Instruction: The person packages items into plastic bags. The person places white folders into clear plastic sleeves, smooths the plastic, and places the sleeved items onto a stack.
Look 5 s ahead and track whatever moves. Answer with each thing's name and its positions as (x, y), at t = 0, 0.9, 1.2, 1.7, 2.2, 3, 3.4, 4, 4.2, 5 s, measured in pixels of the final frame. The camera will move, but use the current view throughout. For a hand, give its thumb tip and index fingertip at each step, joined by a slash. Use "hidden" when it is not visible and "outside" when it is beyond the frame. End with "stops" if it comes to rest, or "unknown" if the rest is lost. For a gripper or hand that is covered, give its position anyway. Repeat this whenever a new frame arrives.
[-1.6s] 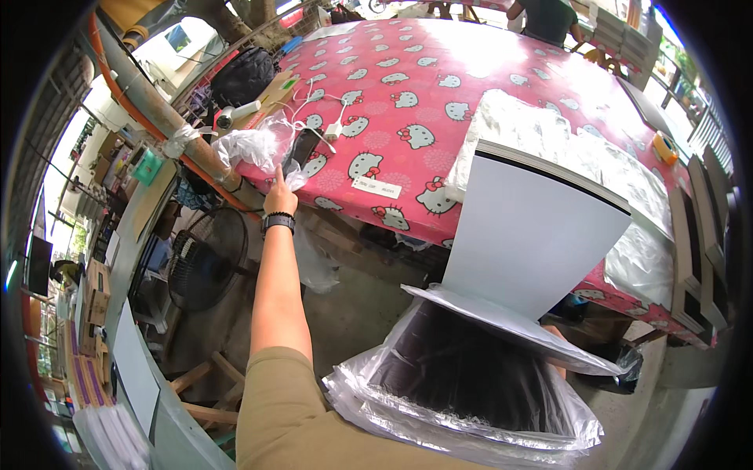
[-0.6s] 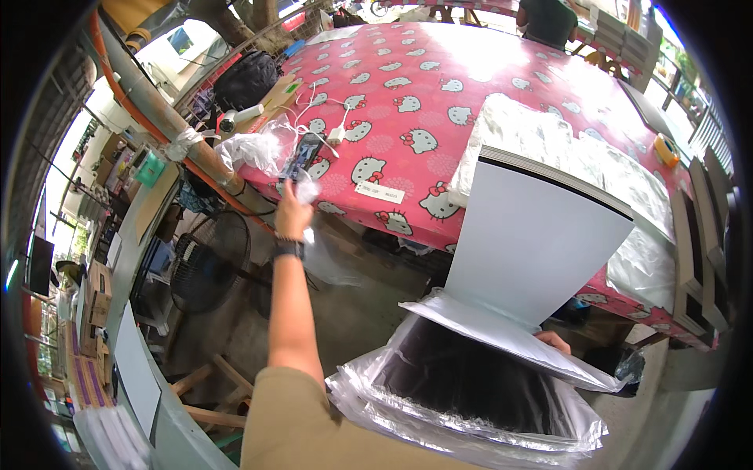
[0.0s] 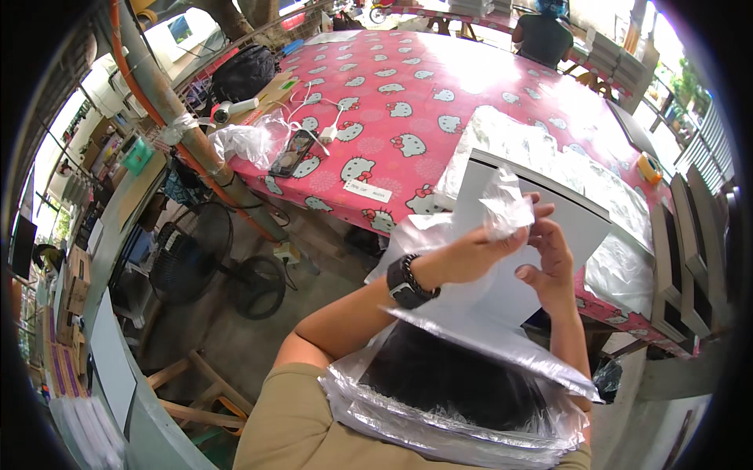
bunch of clear plastic bags: (471, 229) (458, 260) (465, 264) (396, 244) (438, 244) (412, 192) (442, 210) (404, 244) (397, 247) (399, 234)
clear plastic bag: hidden hidden hidden (551, 289) (501, 302) (510, 271) (526, 262) (509, 299) (518, 280) (526, 258)
white and black board: (524, 241) (524, 241) (524, 241) (524, 241) (524, 241) (524, 241) (527, 259) (500, 317) (513, 289) (515, 272)
left hand: (521, 231)/(540, 214) (501, 278)/(498, 260) (499, 298)/(502, 286) (390, 195)/(400, 194) (466, 262)/(474, 274) (442, 203)/(447, 188) (448, 204)/(453, 188) (418, 260)/(426, 258) (413, 263)/(420, 235) (436, 249)/(427, 249)
right hand: (517, 256)/(526, 243) (519, 278)/(518, 284) (521, 275)/(518, 283) (639, 287)/(640, 278) (533, 340)/(539, 334) (594, 297)/(596, 281) (615, 278)/(614, 275) (559, 334)/(555, 320) (582, 333)/(584, 313) (582, 311)/(590, 302)

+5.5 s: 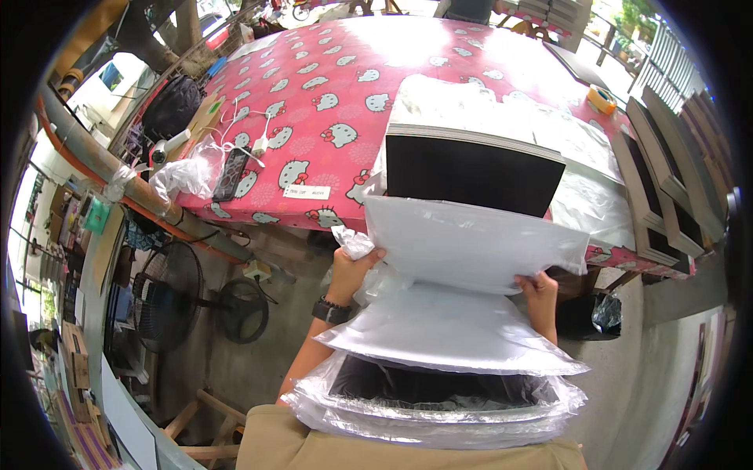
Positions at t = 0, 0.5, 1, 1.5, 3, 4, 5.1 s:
bunch of clear plastic bags: (354, 244) (374, 256) (360, 266) (229, 202) (418, 206) (377, 215) (395, 190)
clear plastic bag: (471, 244) (474, 304) (459, 310) (438, 327) stops
white and black board: (468, 244) (470, 313) (453, 311) (438, 328) stops
left hand: (384, 253)/(376, 248) (399, 276)/(396, 274) (397, 261)/(388, 252) (221, 191)/(212, 180) (465, 188)/(474, 198) (486, 285)/(488, 263) (385, 160)/(390, 126)
right hand: (522, 277)/(523, 274) (517, 297)/(517, 289) (509, 285)/(514, 278) (528, 338)/(493, 326) (488, 192)/(487, 206) (508, 243)/(506, 242) (576, 205)/(574, 166)

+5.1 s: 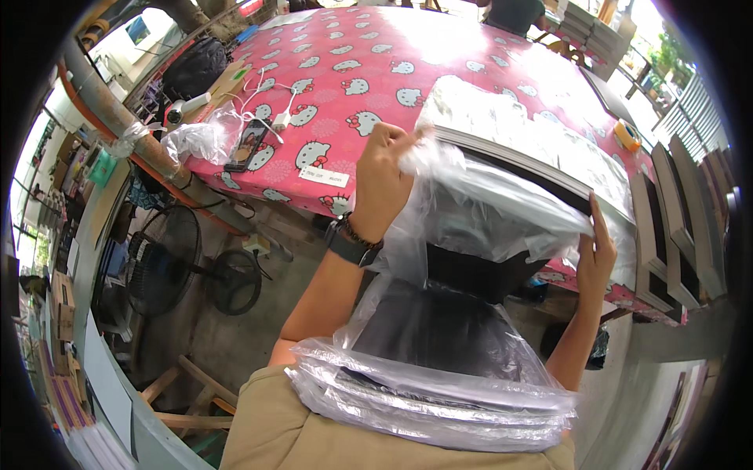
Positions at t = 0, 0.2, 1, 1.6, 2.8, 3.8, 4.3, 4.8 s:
bunch of clear plastic bags: (418, 194) (411, 220) (367, 258) (338, 181) (476, 233) (475, 235) (337, 206) (350, 214)
clear plastic bag: (494, 211) (498, 237) (453, 324) (440, 336) (441, 351) stops
clear plastic bag: hidden hidden hidden hidden hidden hidden (497, 274) (479, 297)
white and black board: (488, 223) (486, 250) (454, 323) (443, 332) (441, 351) stops
left hand: (413, 162)/(423, 129) (403, 191)/(420, 160) (391, 266)/(389, 267) (388, 135)/(397, 143) (501, 236)/(492, 237) (491, 249)/(501, 247) (286, 186)/(281, 151) (351, 248)/(392, 255)
right hand: (589, 238)/(594, 200) (598, 264)/(602, 242) (505, 298)/(505, 297) (488, 337)/(467, 320) (513, 234)/(507, 245) (538, 252)/(524, 252) (612, 275)/(605, 267) (536, 371)/(530, 358)

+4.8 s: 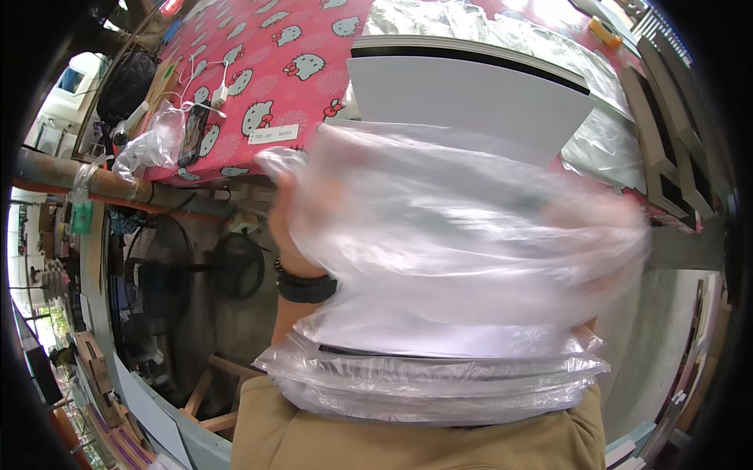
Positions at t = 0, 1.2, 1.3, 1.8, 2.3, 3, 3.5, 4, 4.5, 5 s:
bunch of clear plastic bags: (282, 167) (344, 114) (348, 120) (339, 191) (330, 192) (397, 144) hidden hidden hidden hidden
clear plastic bag: (465, 229) (461, 146) (460, 150) (471, 189) (436, 278) (447, 297) stops
clear plastic bag: hidden hidden hidden hidden hidden hidden (467, 160) (480, 186) (516, 246) (554, 275)
white and black board: (465, 112) (462, 140) (461, 145) (472, 192) (436, 278) (447, 297) stops
left hand: (295, 205)/(347, 199) (341, 91)/(345, 48) (340, 98)/(350, 54) (355, 162)/(354, 164) (367, 209)/(361, 199) (413, 98)/(456, 76) (474, 132)/(483, 141) (473, 156)/(485, 171) (513, 225)/(511, 161) (334, 310)/(404, 286)
right hand: (553, 314)/(544, 299) (585, 135)/(589, 98) (586, 139)/(591, 103) (573, 185)/(564, 174) (508, 208)/(512, 201) (508, 213)/(508, 215) (502, 142)/(500, 148) (505, 145)/(500, 163) (507, 191)/(503, 188) (537, 329)/(529, 322)

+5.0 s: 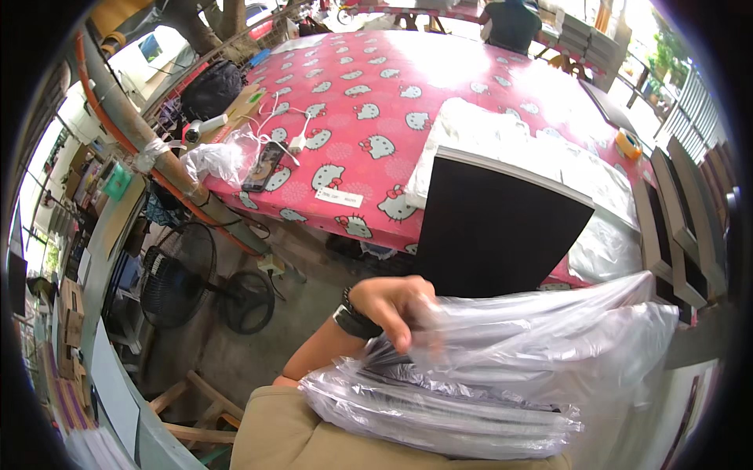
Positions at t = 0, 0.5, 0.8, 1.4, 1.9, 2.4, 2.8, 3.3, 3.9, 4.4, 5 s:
clear plastic bag: (547, 341) (498, 281) (496, 254) (486, 278) (464, 329) (472, 346) (450, 351) (451, 345) (452, 367) stops
clear plastic bag: hidden hidden hidden hidden hidden (616, 257) (614, 248) (593, 239) (637, 227) (568, 265) (535, 268)
white and black board: (494, 229) (494, 229) (498, 244) (485, 281) (463, 330) (476, 345) (446, 352) (449, 345) (452, 367) stops
left hand: (385, 341)/(439, 334) (433, 201)/(434, 159) (424, 198)/(442, 166) (403, 265)/(405, 261) (406, 273)/(397, 269) (389, 275)/(413, 278) (407, 297)/(416, 298) (406, 295)/(414, 295) (398, 281)/(397, 278) (507, 257)/(506, 256) (496, 253)/(490, 255)
right hand: (530, 385)/(524, 381) (601, 271)/(610, 243) (590, 246)/(596, 214) (547, 309)/(547, 301) (511, 303)/(511, 302) (547, 352)/(521, 341) (576, 256)/(580, 253) (600, 255)/(601, 249) (646, 239)/(650, 227) (536, 230)/(533, 216) (513, 252)/(511, 260)

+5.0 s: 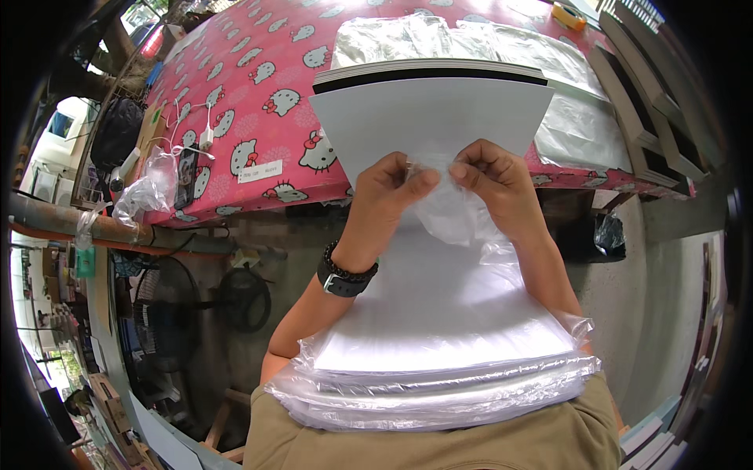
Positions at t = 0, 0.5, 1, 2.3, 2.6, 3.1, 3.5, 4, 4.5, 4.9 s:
clear plastic bag: (453, 206) (411, 216) (440, 210) (481, 216) (526, 182) (507, 175) (429, 200) (479, 158) (448, 232) (432, 294)
white and black board: (429, 135) (429, 135) (429, 135) (531, 149) (551, 127) (458, 120) (432, 125) (449, 169) (444, 231) (428, 293)
left hand: (432, 173)/(428, 176) (429, 169)/(432, 178) (388, 185)/(392, 180) (380, 270)/(396, 248) (375, 177)/(399, 180) (268, 177)/(296, 166) (263, 176)/(272, 135) (308, 139)/(311, 126) (351, 228)/(355, 222) (358, 220)/(353, 217)
right hand: (454, 164)/(457, 173) (455, 173)/(452, 186) (576, 154)/(558, 147) (525, 162)/(522, 152) (579, 139)/(584, 114) (560, 134)/(549, 114) (527, 195)/(517, 167) (580, 147)/(581, 152) (514, 218)/(512, 210) (511, 197)/(511, 194)

